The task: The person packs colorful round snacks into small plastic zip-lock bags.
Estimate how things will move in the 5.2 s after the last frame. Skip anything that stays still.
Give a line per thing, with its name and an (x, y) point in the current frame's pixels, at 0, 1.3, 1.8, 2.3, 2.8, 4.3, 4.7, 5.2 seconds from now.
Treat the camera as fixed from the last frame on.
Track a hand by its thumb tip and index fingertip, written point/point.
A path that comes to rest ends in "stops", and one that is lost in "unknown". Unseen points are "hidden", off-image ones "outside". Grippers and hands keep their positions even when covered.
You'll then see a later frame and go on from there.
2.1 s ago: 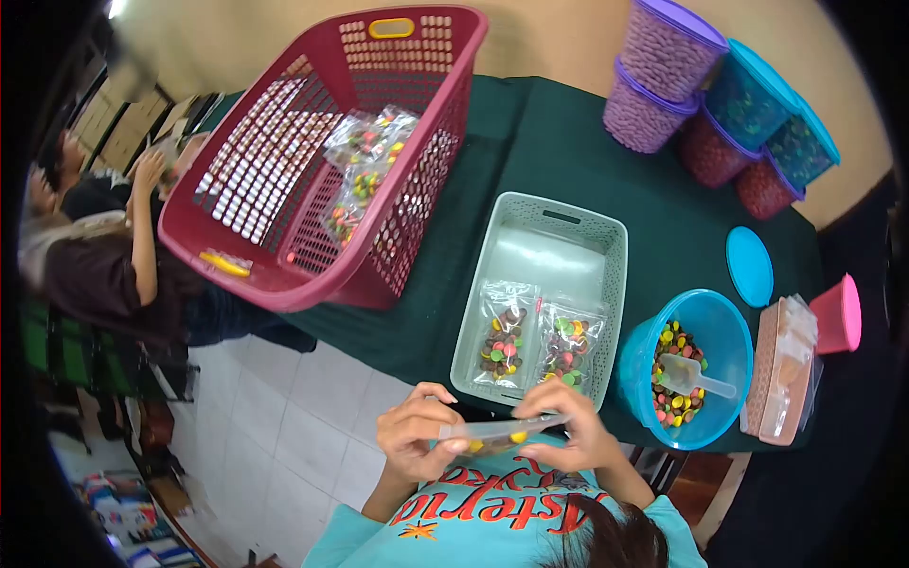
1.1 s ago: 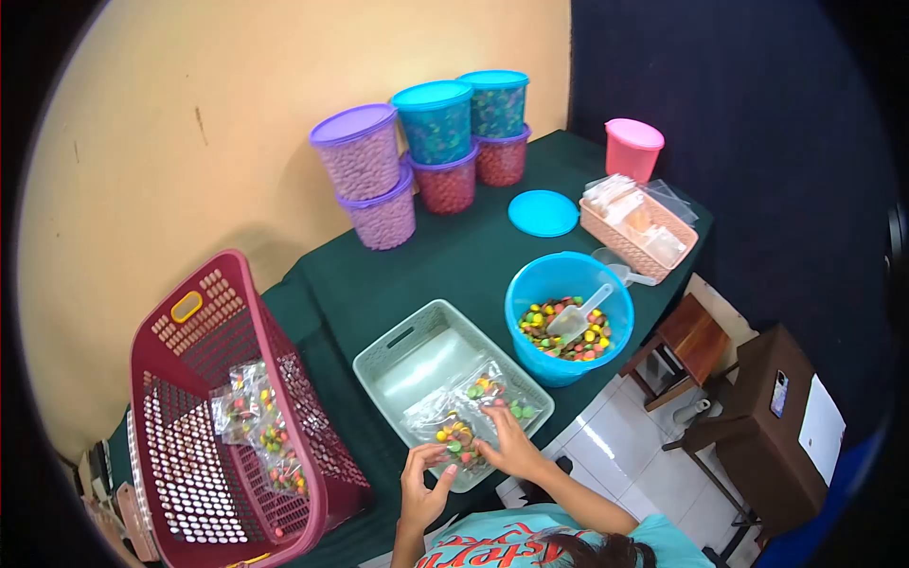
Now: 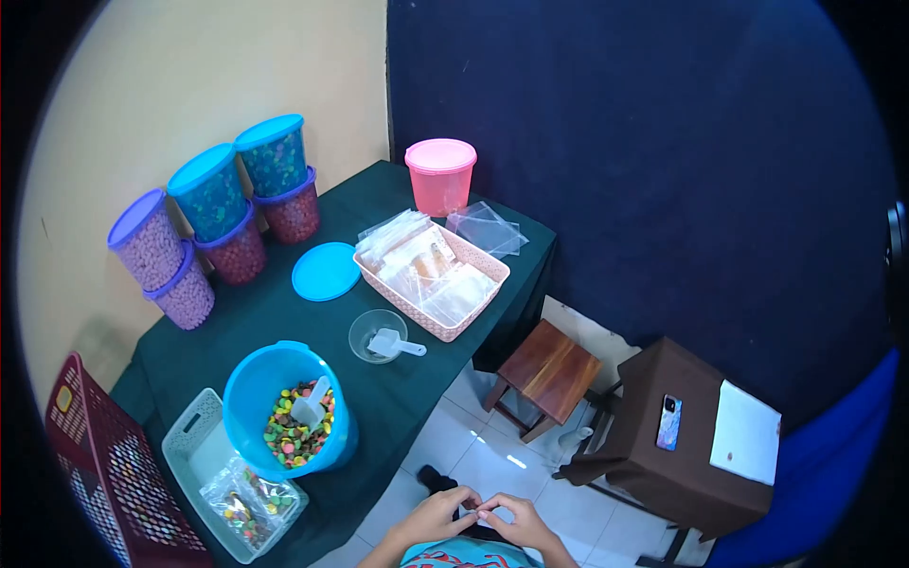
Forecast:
clear zip-lock bag: hidden hidden (450, 282) (442, 263) (388, 410) (267, 489) (220, 465) (217, 489)
left hand: (480, 516)/(476, 503) (480, 325)/(461, 311) (483, 314)/(460, 314) (473, 321)/(454, 323) (352, 463)/(340, 400) unknown
right hand: (480, 517)/(480, 510) (464, 277)/(457, 271) (458, 294)/(443, 283) (437, 248)/(439, 253) (391, 382)/(394, 390) (278, 478)/(236, 474) (243, 452)/(211, 445) (236, 488)/(217, 480)

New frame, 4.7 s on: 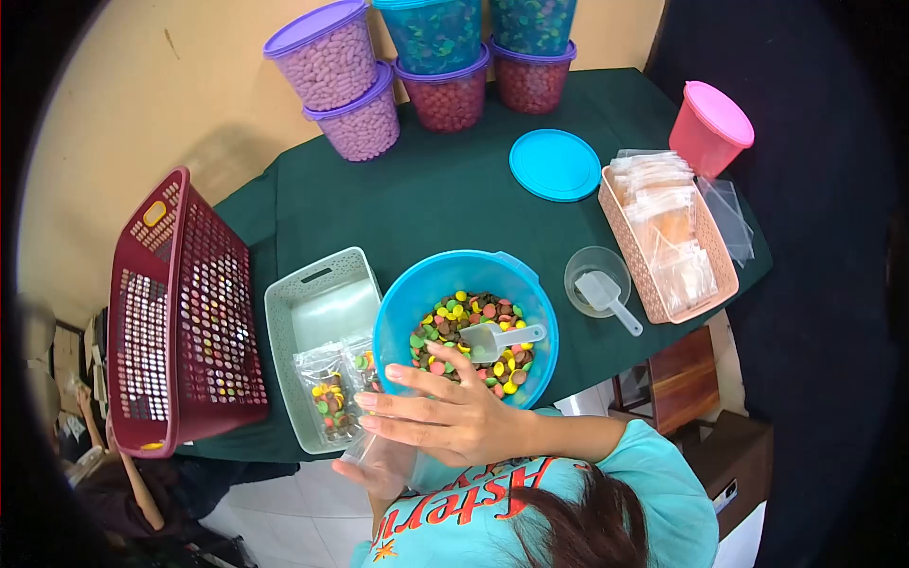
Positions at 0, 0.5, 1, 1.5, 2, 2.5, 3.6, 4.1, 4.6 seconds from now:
clear zip-lock bag: (372, 447) (345, 454) (373, 468) (394, 460) (404, 433) (443, 364) (422, 353) (453, 355) (316, 382)
right hand: (410, 426)/(370, 425) (373, 456)/(353, 452) (396, 475)/(390, 470) (416, 465)/(411, 464) (429, 433)/(436, 427) (506, 322)/(521, 316) (482, 361)/(474, 366) (519, 387)/(507, 382) (500, 346)/(508, 316)

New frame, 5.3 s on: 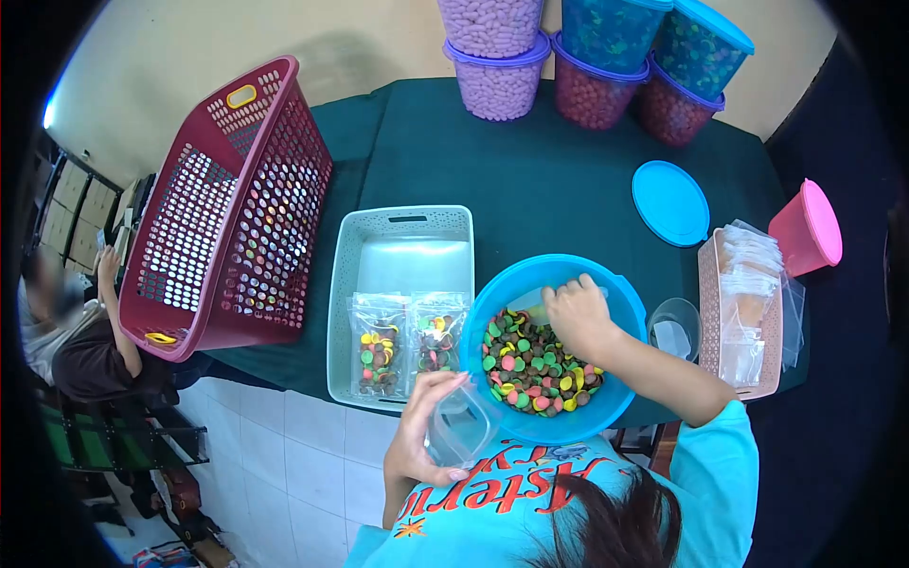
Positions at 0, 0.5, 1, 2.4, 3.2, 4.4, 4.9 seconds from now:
clear zip-lock bag: (459, 426) (466, 412) (455, 400) (487, 386) (501, 394) (455, 411) (455, 419)
translucent plastic scoop: (531, 305) (524, 312) (530, 372) (495, 358) (535, 363) (536, 324) (533, 361)
left hand: (468, 477)/(458, 378) (471, 463)/(469, 365) (436, 450)/(471, 354) (513, 424)/(467, 337) (516, 443)/(495, 346) (468, 463)/(432, 352) (482, 464)/(427, 371)
right hand: (563, 311)/(560, 302) (556, 313)/(547, 299) (551, 362)/(546, 352) (546, 361)/(553, 348) (592, 376)/(588, 355) (554, 320)/(557, 310) (548, 351)/(551, 339)

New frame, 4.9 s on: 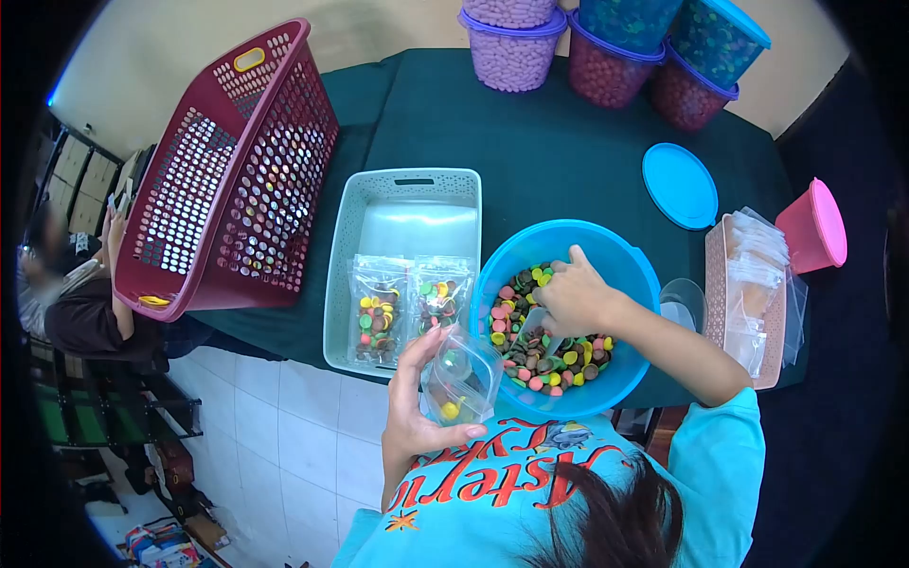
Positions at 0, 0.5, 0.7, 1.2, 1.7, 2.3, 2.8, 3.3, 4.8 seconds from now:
clear zip-lock bag: (459, 383) (452, 365) (461, 351) (499, 360) (496, 362) (467, 369) (508, 353) (545, 379) (597, 397)
translucent plastic scoop: (540, 329) (553, 334) (565, 327) (539, 327) (537, 335) (563, 321) (577, 305) stops
left hand: (486, 434)/(431, 330) (472, 425)/(419, 307) (482, 409)/(423, 279) (519, 408)/(472, 270) (527, 406)/(462, 283) (509, 407)/(422, 307) (482, 370)/(433, 279) (520, 415)/(524, 339) (569, 390)/(577, 340)
right hand: (555, 320)/(559, 308) (575, 326)/(582, 320) (601, 316)/(606, 316) (605, 326)/(623, 326) (586, 316)/(596, 308) (585, 308)/(598, 279) (534, 381)/(536, 365) (535, 438)/(572, 389) (613, 429)/(627, 387)

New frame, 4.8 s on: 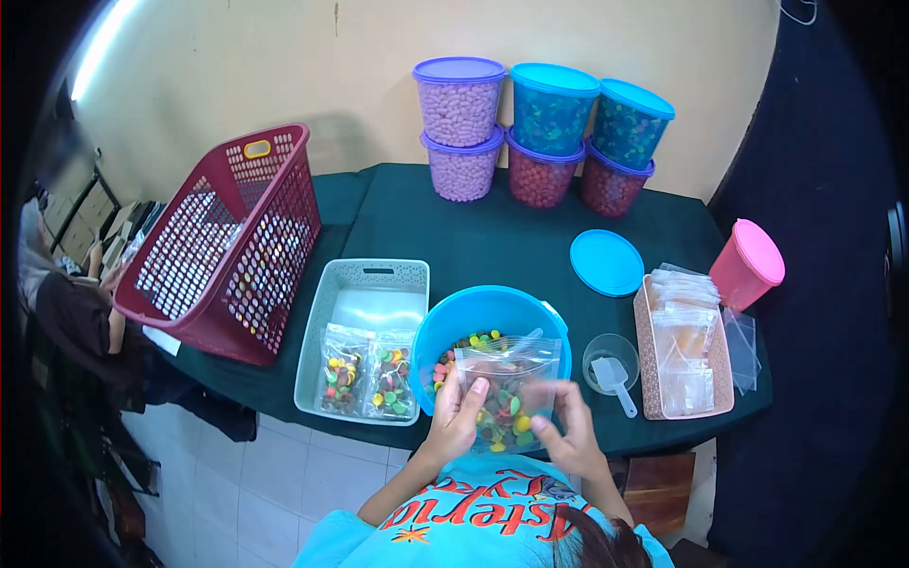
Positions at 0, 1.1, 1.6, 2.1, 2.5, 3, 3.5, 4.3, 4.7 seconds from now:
clear zip-lock bag: (506, 393) (436, 434) (339, 462) (335, 495) (348, 509) (334, 497) (303, 405) (351, 367) (348, 372)
left hand: (477, 380)/(484, 350) (401, 428)/(411, 424) (320, 459)/(321, 452) (310, 496)/(312, 492) (328, 523)/(330, 519) (309, 513)/(303, 508) (269, 403)/(266, 395) (326, 354)/(328, 316) (333, 380)/(337, 340)
right hand: (525, 421)/(535, 390) (444, 421)/(443, 419) (328, 463)/(324, 450) (323, 504)/(323, 499) (337, 521)/(335, 516) (342, 524)/(338, 517) (309, 416)/(304, 407) (363, 338)/(368, 337) (344, 366)/(369, 366)

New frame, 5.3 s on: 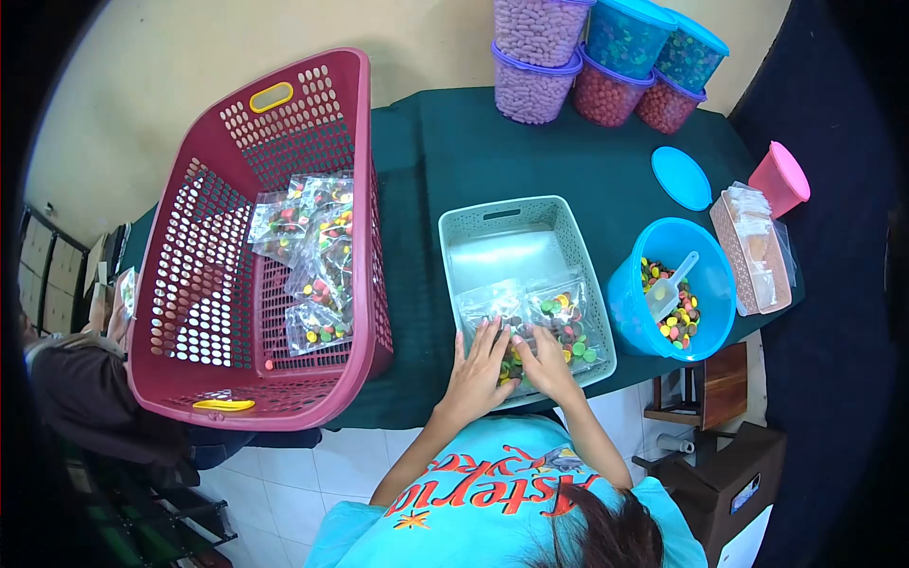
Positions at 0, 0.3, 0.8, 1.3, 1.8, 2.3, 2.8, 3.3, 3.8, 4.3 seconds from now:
clear zip-lock bag: (497, 338) (498, 335) (503, 342) (519, 347) stops
empty clear zip-lock bag: hidden hidden hidden hidden hidden hidden (785, 278) (762, 280) (762, 270) (798, 307)
left hand: (516, 384)/(504, 329) (518, 382)/(506, 328) (539, 392)/(520, 343) (701, 451)/(704, 429) (748, 432)/(748, 425) (783, 357)/(785, 341) (783, 335)/(777, 311) (786, 320)/(775, 304) (792, 328)/(781, 314) (786, 378)/(772, 356)
right hand: (517, 340)/(528, 327) (518, 354)/(534, 336) (550, 371)/(562, 337) (691, 448)/(688, 433) (742, 439)/(740, 430) (783, 365)/(782, 355) (786, 289)/(784, 286) (751, 281)/(749, 266) (757, 259)/(757, 255) (802, 284)/(800, 281)

